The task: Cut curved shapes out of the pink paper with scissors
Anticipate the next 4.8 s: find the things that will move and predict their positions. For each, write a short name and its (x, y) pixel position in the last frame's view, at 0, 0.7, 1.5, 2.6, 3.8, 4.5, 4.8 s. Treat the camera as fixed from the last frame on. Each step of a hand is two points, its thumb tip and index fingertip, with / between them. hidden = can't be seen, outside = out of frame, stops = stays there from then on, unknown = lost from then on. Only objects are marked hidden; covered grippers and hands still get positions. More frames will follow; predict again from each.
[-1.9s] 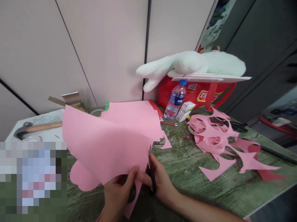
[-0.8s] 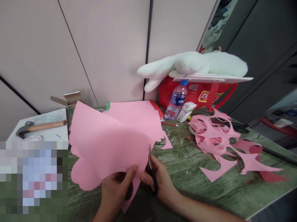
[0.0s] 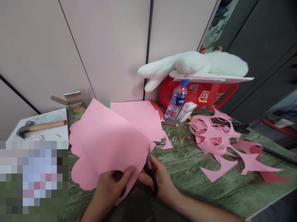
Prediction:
pink paper sheet with curved cutout: (116, 141) (118, 150) (119, 150) (119, 145) (121, 143) stops
left hand: (134, 167)/(129, 185) (134, 167)/(124, 188) (132, 165)/(123, 183) (131, 162)/(123, 174) (127, 159)/(117, 161) stops

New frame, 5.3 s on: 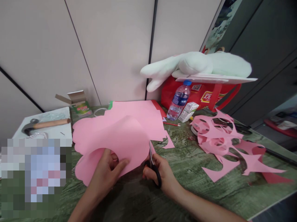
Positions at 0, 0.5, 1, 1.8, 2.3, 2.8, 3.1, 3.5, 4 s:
black-handled scissors: (152, 163) (153, 162) (154, 161) (163, 137) (155, 133) (163, 129) (160, 141) (155, 156) (144, 167)
pink paper sheet with curved cutout: (124, 141) (128, 146) (130, 139) (133, 137) (131, 137) (131, 134) (126, 138) (113, 143) (116, 145)
left hand: (127, 157)/(118, 159) (118, 153)/(112, 154) (140, 163)/(146, 171) (136, 155)/(137, 158) (138, 157)/(140, 158) (151, 167)/(153, 157) (130, 153)/(134, 149) (121, 148)/(122, 144) (124, 152)/(124, 152)
right hand: (140, 170)/(146, 166) (141, 164)/(146, 166) (144, 161)/(146, 164) (160, 142)/(159, 139) (154, 136)/(155, 134) (151, 129)/(157, 129) (146, 149)/(153, 141) (142, 162)/(144, 158) (138, 179)/(137, 173)

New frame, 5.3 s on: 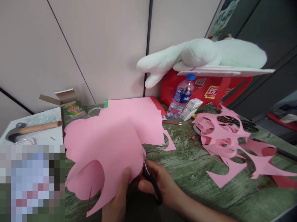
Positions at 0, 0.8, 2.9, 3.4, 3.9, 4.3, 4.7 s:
left hand: (125, 167)/(122, 166) (127, 167)/(122, 166) (123, 165)/(118, 171) (123, 166)/(116, 168) (120, 167)/(115, 171) (122, 169)/(119, 179) (126, 171)/(122, 183)
right hand: (140, 188)/(144, 181) (136, 192)/(144, 180) (139, 190)/(142, 180) (140, 189)/(143, 182) (135, 193)/(141, 184) (133, 195)/(140, 188) (137, 196)/(143, 185)

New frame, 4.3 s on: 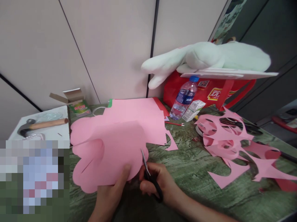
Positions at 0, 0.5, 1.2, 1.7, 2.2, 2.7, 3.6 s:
left hand: (126, 164)/(124, 173) (130, 166)/(126, 177) (129, 166)/(123, 174) (129, 164)/(126, 184) (133, 166)/(128, 185) (132, 166)/(127, 186) (132, 166)/(124, 187)
right hand: (136, 188)/(143, 183) (141, 188)/(146, 180) (141, 189)/(146, 182) (136, 193)/(142, 183) (139, 192)/(144, 181) (138, 195)/(146, 182) (138, 188)/(144, 183)

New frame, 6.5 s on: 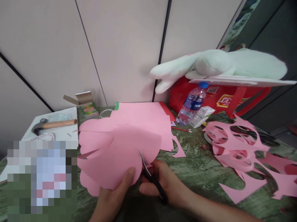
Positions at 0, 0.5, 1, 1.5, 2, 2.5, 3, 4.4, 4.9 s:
pink paper sheet with curved cutout: (123, 153) (123, 152) (123, 153) (122, 152) (121, 150) (126, 150) (128, 149) stops
left hand: (130, 166)/(124, 165) (129, 166)/(123, 168) (128, 165)/(121, 169) (125, 165)/(119, 165) (126, 164)/(122, 161) (130, 164)/(124, 156) (130, 164)/(123, 158) stops
right hand: (135, 198)/(139, 176) (135, 197)/(143, 181) (135, 198)/(142, 181) (135, 200)/(142, 178) (132, 196)/(135, 186) (138, 196)/(143, 184) (138, 196)/(145, 184) (134, 191)/(138, 184) (136, 192)/(137, 184)

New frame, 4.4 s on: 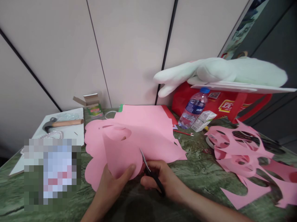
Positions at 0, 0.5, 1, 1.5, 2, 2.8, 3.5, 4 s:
right hand: (137, 186)/(140, 182) (139, 186)/(140, 181) (139, 184)/(140, 180) (139, 186)/(138, 183) (141, 188)/(141, 182) (141, 190)/(144, 182) (141, 191)/(141, 183) (142, 192)/(144, 183)

